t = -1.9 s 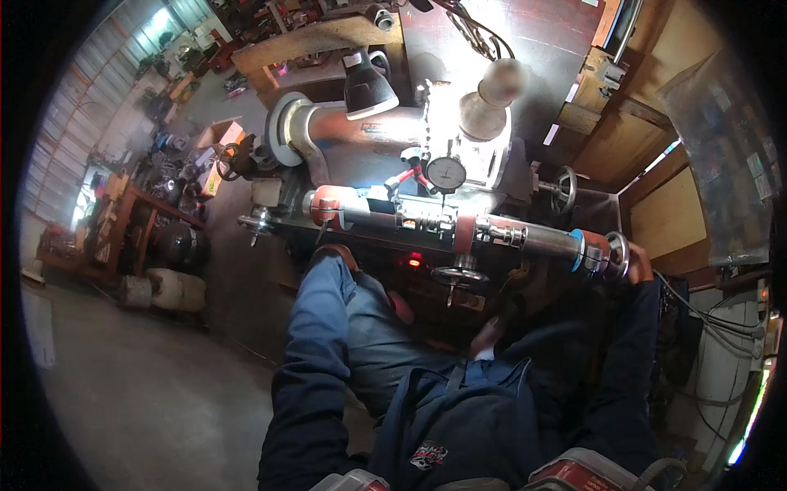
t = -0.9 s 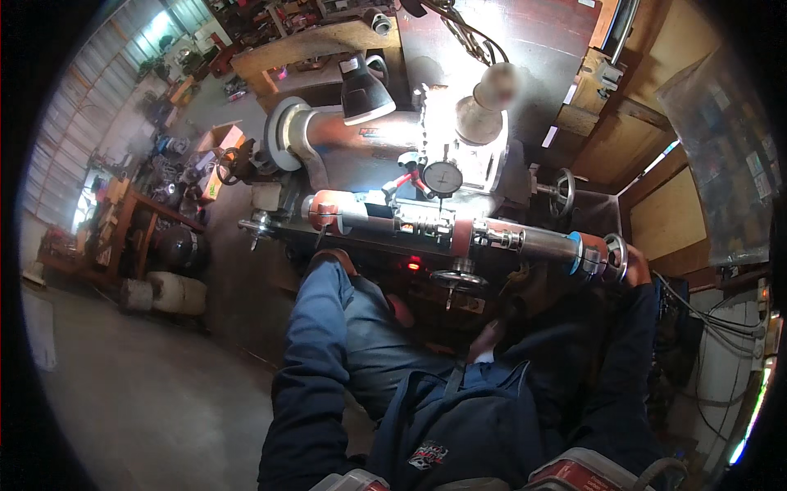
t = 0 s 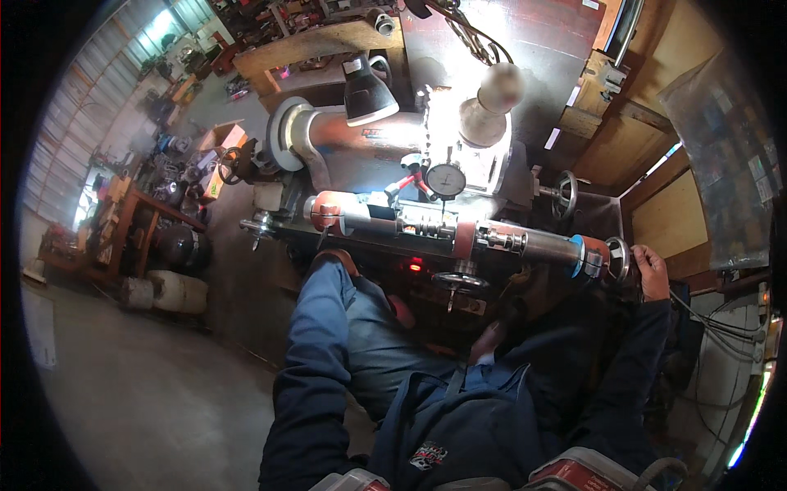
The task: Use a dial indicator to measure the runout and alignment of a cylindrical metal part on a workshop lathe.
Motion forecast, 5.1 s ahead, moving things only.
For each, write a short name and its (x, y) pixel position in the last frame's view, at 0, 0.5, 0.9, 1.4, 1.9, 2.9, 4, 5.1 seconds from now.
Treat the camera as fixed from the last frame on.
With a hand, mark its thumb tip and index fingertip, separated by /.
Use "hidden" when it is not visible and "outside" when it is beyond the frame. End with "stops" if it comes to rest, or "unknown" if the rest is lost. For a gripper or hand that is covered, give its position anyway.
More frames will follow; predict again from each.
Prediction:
left hand: (359, 277)/(347, 269) (354, 279)/(340, 268) (359, 279)/(346, 267) (493, 326)/(510, 296) (452, 266)/(455, 260) (443, 236)/(437, 233) (442, 237)/(437, 235) (437, 237)/(432, 236)
right hand: (639, 246)/(631, 249) (623, 236)/(617, 243) (611, 264)/(605, 265) (636, 293)/(596, 277) (631, 234)/(643, 225) (625, 256)/(627, 244) stops

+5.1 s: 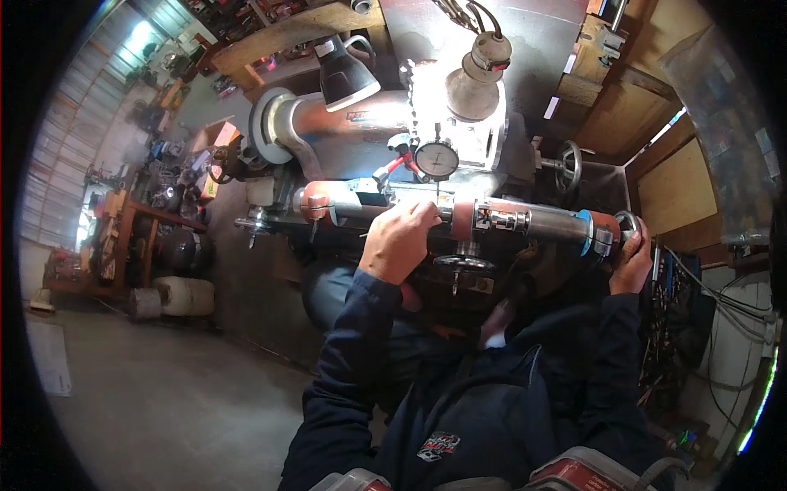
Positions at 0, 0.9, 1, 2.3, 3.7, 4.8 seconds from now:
left hand: (434, 220)/(430, 219) (431, 218)/(430, 215) (432, 219)/(429, 217) (372, 226)/(369, 223) (392, 227)/(390, 224) (434, 220)/(431, 218)

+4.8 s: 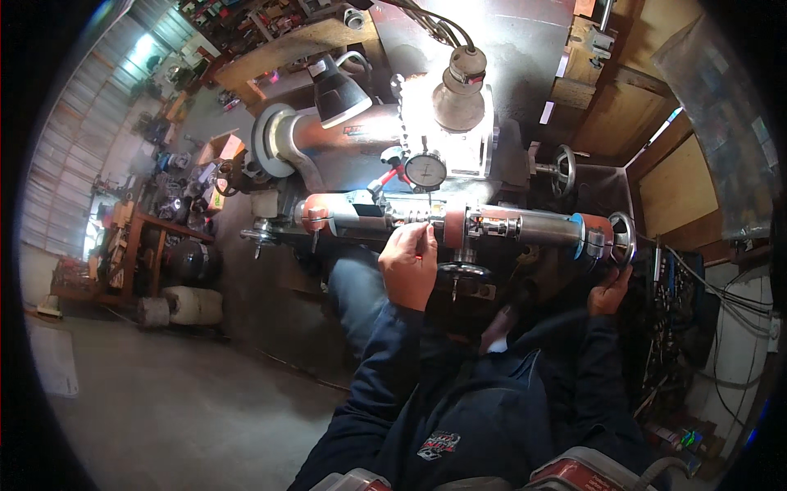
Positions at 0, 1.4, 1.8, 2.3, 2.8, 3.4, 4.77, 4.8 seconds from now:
left hand: (427, 229)/(424, 227) (419, 230)/(415, 232) (419, 227)/(415, 225) (425, 221)/(421, 216) (433, 223)/(429, 224) (433, 226)/(427, 224) (518, 307)/(517, 300) (517, 306)/(516, 300)
right hand: (614, 266)/(619, 255) (608, 267)/(622, 248) (625, 208)/(626, 212) (622, 205)/(623, 213) (624, 206)/(624, 210) (623, 205)/(623, 210) (625, 194)/(622, 191) (620, 195)/(618, 191)

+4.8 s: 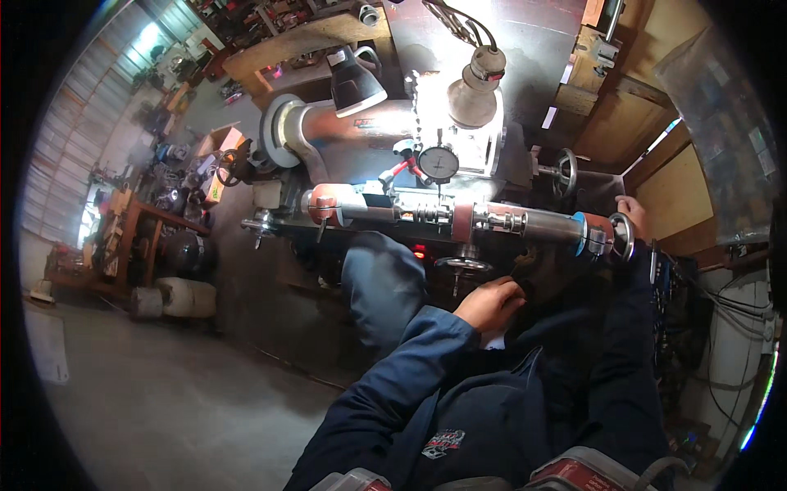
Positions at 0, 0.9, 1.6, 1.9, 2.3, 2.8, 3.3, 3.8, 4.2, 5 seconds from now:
left hand: (520, 303)/(519, 297) (507, 274)/(508, 273) (466, 249)/(475, 258) stops
right hand: (621, 200)/(619, 196) (513, 285)/(508, 260) (491, 199)/(489, 195) (492, 200)/(490, 199) (493, 197)/(488, 192) (490, 200)/(491, 195) (491, 198)/(491, 195) (492, 197)/(493, 195) (598, 178)/(598, 174) (629, 223)/(628, 220)

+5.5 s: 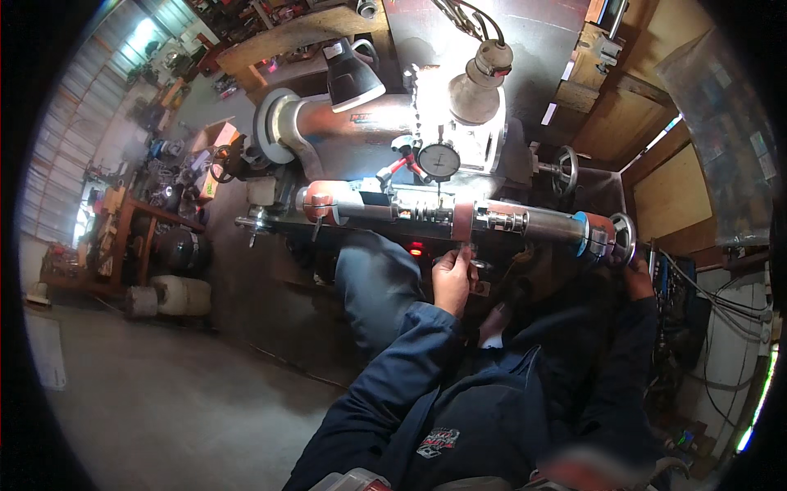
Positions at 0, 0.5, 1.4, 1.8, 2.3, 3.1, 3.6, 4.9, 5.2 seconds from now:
left hand: (465, 247)/(474, 258) (465, 247)/(472, 257) (465, 246)/(473, 258) (464, 246)/(472, 255) (440, 208)/(444, 213) (430, 216)/(416, 216) (436, 198)/(427, 195) (431, 228)/(427, 214) (430, 219)/(432, 211)
right hand: (621, 259)/(621, 255) (641, 234)/(636, 237) (635, 257)/(630, 261) (644, 228)/(646, 229) (535, 175)/(539, 172) (494, 176)/(493, 177) (486, 189)/(485, 188) (494, 200)/(484, 194) (539, 164)/(542, 160)

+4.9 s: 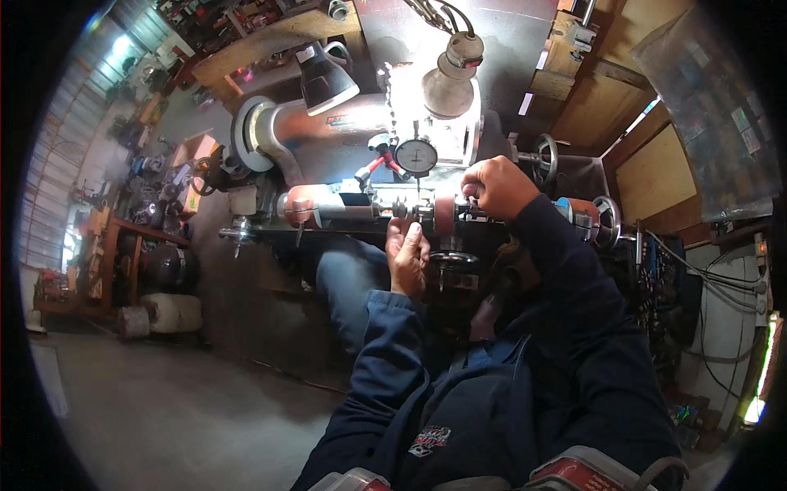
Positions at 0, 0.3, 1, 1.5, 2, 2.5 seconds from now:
left hand: (414, 225)/(409, 211) (413, 215)/(414, 208) (389, 223)/(401, 223) stops
right hand: (475, 192)/(465, 187) (518, 153)/(520, 148) (603, 206)/(599, 203) (624, 238)/(620, 237) (615, 198)/(612, 199) (608, 245)/(608, 243)

